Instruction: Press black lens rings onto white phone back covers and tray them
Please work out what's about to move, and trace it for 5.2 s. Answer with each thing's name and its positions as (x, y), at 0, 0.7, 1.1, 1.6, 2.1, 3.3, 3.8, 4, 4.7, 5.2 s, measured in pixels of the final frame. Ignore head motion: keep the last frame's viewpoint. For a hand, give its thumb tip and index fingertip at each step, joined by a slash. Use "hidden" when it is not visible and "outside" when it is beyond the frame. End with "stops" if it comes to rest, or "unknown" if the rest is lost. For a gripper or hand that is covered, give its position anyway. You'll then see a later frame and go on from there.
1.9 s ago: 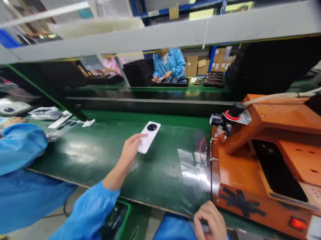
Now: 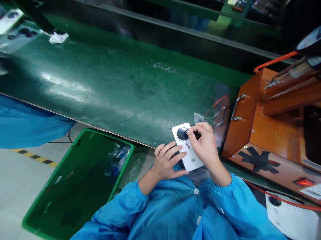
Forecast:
white phone back cover: (188, 147) (187, 147) (185, 147) (200, 171) outside (320, 158) outside outside stops
left hand: (189, 173)/(186, 154) (187, 173)/(185, 154) (188, 172)/(185, 154) (167, 170)/(169, 151) (173, 149)/(174, 144) (248, 165)/(250, 140) (248, 162)/(243, 135) (252, 163)/(240, 133) (258, 165)/(240, 132) (187, 138)/(186, 130)
right hand: (190, 131)/(189, 134) (191, 131)/(189, 133) (196, 142)/(194, 131) (218, 202)/(206, 189) outside (308, 128)/(317, 120) unknown

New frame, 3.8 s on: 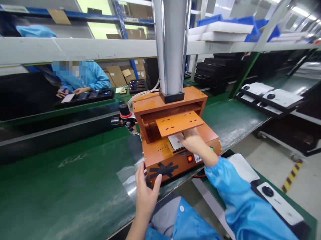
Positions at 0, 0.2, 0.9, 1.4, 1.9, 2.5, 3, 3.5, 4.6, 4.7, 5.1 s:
left hand: (157, 174)/(143, 161) (162, 172)/(144, 160) (163, 170)/(144, 160) (110, 202)/(108, 194) (121, 214)/(123, 199) (125, 198)/(115, 179) stops

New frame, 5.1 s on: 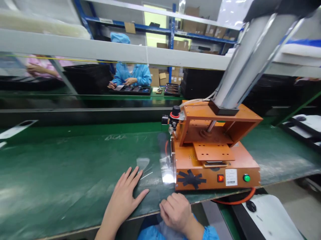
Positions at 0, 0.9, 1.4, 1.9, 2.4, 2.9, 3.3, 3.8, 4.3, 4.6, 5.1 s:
right hand: (163, 205)/(165, 208) (163, 203)/(164, 204) (163, 203)/(163, 204) (163, 203)/(164, 203) (163, 203)/(163, 203) (163, 203)/(163, 204) (163, 203)/(163, 203) (163, 202)/(163, 203) (163, 202)/(163, 204) (164, 202)/(163, 204) (228, 174)/(223, 169)

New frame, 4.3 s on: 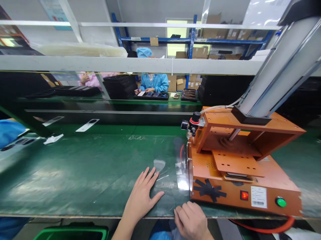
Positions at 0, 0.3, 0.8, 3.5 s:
right hand: (177, 209)/(177, 211) (178, 209)/(177, 211) (255, 192)/(248, 185) unknown

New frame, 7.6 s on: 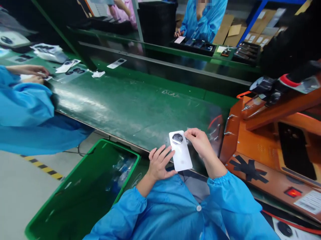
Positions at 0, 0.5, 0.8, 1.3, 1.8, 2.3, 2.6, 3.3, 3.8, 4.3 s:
white phone back cover: (181, 151) (180, 150) (180, 150) (179, 150) (179, 150) (179, 150) (181, 153) outside (315, 162) (295, 148)
round shiny lens film: (178, 139) (176, 138) (177, 138) (177, 139) (176, 138) (177, 138) (179, 140) outside (305, 146) (291, 135)
left hand: (177, 173)/(174, 152) (176, 173)/(174, 153) (176, 174)/(173, 153) (176, 173)/(174, 152) (175, 173)/(174, 152) (174, 173)/(174, 152) (170, 175)/(170, 154) (274, 164)/(279, 156) (182, 146)/(180, 144) (183, 148)/(183, 147)
right hand: (185, 133)/(185, 138) (180, 135)/(181, 140) (181, 135)/(180, 138) (181, 135)/(180, 137) (181, 135)/(180, 137) (186, 152)/(186, 142) (181, 171)/(177, 161) outside outside/(318, 177) (299, 172)/(292, 157)

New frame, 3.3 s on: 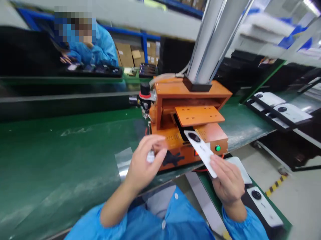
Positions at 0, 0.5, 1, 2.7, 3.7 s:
white phone back cover: (202, 151) (189, 129) (180, 126) (188, 138) (188, 138)
round shiny lens film: (194, 137) (185, 121) (178, 118) hidden hidden
left hand: (161, 151)/(163, 142) (109, 181)/(107, 179) (114, 181)/(114, 179) (116, 146)/(121, 143) (108, 157)/(110, 153)
right hand: (218, 171)/(211, 164) (204, 142)/(196, 136) (190, 138)/(185, 131) unknown

